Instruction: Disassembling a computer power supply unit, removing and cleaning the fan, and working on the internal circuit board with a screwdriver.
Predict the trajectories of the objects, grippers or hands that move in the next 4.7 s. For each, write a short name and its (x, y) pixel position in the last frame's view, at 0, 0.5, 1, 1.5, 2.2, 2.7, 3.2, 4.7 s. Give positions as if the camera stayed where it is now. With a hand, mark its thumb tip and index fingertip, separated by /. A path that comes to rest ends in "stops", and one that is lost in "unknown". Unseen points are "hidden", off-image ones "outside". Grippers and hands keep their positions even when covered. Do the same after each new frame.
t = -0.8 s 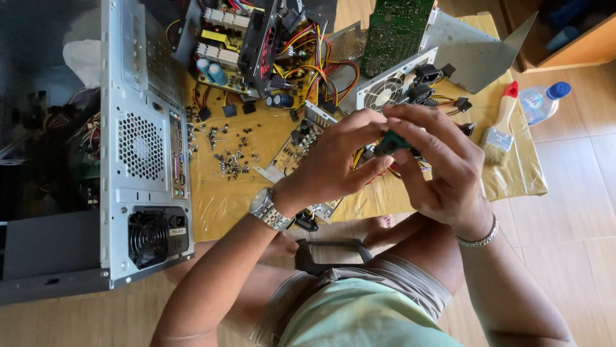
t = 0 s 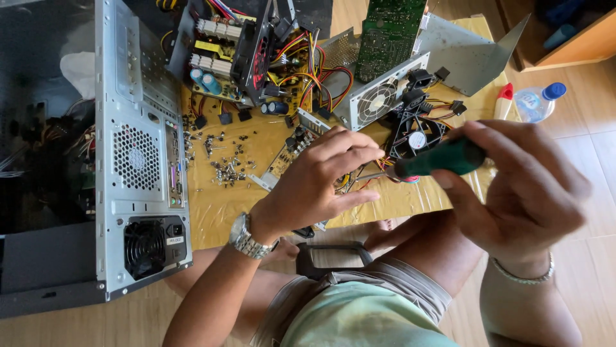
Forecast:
green-handled screwdriver: (438, 160) (481, 182) (382, 201) (371, 199) (369, 197) (354, 194) (369, 195) (357, 193)
left hand: (378, 197)/(380, 156) (261, 170)/(258, 157) (245, 175)/(244, 162) (295, 215)/(265, 173) (299, 216)/(272, 179) (339, 240)/(321, 193) (359, 255)/(333, 210) (344, 216)/(330, 218)
right hand: (439, 169)/(472, 126) (508, 194)/(531, 154) (387, 210)/(409, 180) (378, 207)/(399, 178) (376, 206)/(396, 177) (359, 209)/(364, 172) (385, 207)/(383, 164) (370, 204)/(375, 172)

